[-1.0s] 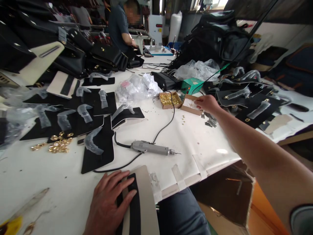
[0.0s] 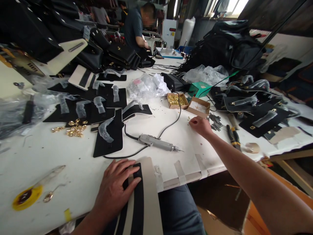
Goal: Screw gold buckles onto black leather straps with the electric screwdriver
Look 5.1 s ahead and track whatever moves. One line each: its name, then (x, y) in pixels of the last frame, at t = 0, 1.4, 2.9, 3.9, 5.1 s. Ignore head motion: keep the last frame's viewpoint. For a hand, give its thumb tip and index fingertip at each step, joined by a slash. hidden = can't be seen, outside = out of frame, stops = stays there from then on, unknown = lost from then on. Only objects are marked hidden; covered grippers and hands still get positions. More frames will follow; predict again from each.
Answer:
beige leather panel with black straps: (140, 199) (138, 205) (139, 205) (139, 201) (139, 202)
right hand: (192, 123)/(190, 124) (191, 125)/(190, 128) (199, 127)/(198, 127) (190, 117)/(189, 118) (198, 121)/(198, 121)

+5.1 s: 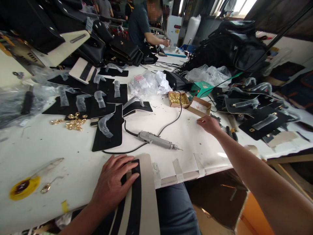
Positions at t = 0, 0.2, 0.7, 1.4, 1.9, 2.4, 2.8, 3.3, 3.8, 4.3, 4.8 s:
right hand: (199, 121)/(198, 121) (199, 122)/(198, 123) (192, 119)/(192, 120) (191, 121)/(189, 121) (194, 120)/(191, 119) (198, 124)/(197, 123) (200, 125)/(199, 126) (197, 120)/(197, 119) (192, 119)/(191, 119) stops

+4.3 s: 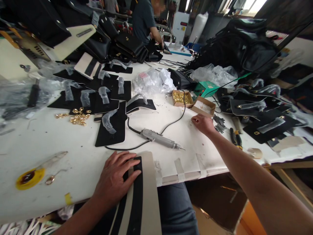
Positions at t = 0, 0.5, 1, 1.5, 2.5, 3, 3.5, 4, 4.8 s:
beige leather panel with black straps: (138, 196) (139, 197) (138, 196) (138, 202) (144, 200) (147, 201) (149, 206) (150, 212) (148, 202)
right hand: (194, 120)/(192, 121) (194, 120)/(192, 120) (194, 119)/(192, 120) (198, 129)/(197, 130) (196, 149)/(196, 150) (178, 157)/(179, 156) (140, 169)/(141, 170) (140, 167)/(145, 166) (145, 158)/(148, 158)

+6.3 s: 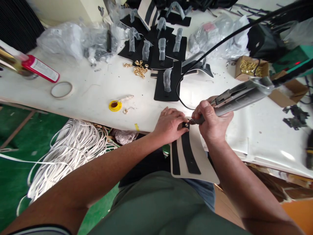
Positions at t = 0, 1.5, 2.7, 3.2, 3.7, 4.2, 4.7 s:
beige leather panel with black straps: (191, 155) (191, 154) (191, 161) (172, 159) (114, 154) (109, 153) (108, 152)
gray electric screwdriver: (232, 99) (220, 103) (214, 109) (217, 114) stops
left hand: (187, 130)/(188, 124) (187, 130)/(188, 123) (183, 142)/(181, 132) (140, 155)/(136, 142) (121, 160)/(123, 144) (101, 158)/(112, 149) (101, 155)/(113, 149)
right hand: (201, 100)/(205, 113) (191, 106)/(195, 116) (224, 127)/(226, 117) (193, 165)/(190, 153) (110, 156)/(117, 151) (123, 117)/(126, 115) (122, 114)/(128, 114)

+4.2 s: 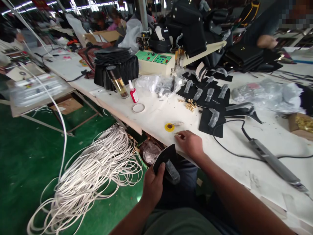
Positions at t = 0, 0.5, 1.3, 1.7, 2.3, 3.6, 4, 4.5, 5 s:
beige leather panel with black straps: (166, 162) (166, 161) (172, 157) (188, 161) (205, 167) (223, 172) (236, 183) (246, 195) (229, 191)
gold buckle: (177, 134) (176, 133) (185, 150) (192, 160) (208, 169) (220, 173) (230, 175) hidden hidden
left hand: (164, 163)/(166, 160) (165, 161)/(167, 160) (172, 159)/(172, 155) (189, 167)/(188, 163) (207, 176)/(204, 172) (221, 192)/(223, 176) (233, 208)/(235, 177) (243, 183)/(247, 169) (241, 168)/(246, 162)
right hand: (178, 136)/(178, 135) (176, 133)/(179, 135) (188, 152)/(188, 153) (198, 166)/(196, 165) (217, 177)/(215, 177) (232, 182)/(233, 186) (235, 216)/(240, 185) (260, 179)/(254, 182) (253, 169)/(255, 171)

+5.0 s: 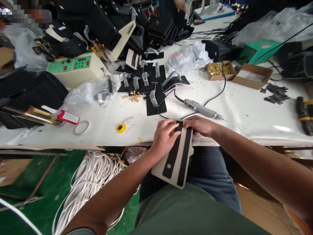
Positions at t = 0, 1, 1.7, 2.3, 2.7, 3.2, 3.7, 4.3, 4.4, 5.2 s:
beige leather panel with black straps: (175, 155) (179, 154) (178, 150) (180, 152) (179, 153) (179, 153) (180, 153) stops
right hand: (184, 128)/(186, 128) (182, 127)/(187, 128) (226, 104)/(223, 106) (230, 96)/(231, 98) (230, 96)/(231, 98) (232, 98)/(232, 99) (230, 96)/(233, 97) (228, 97)/(231, 98) (228, 97)/(231, 98) (191, 126)/(191, 127)

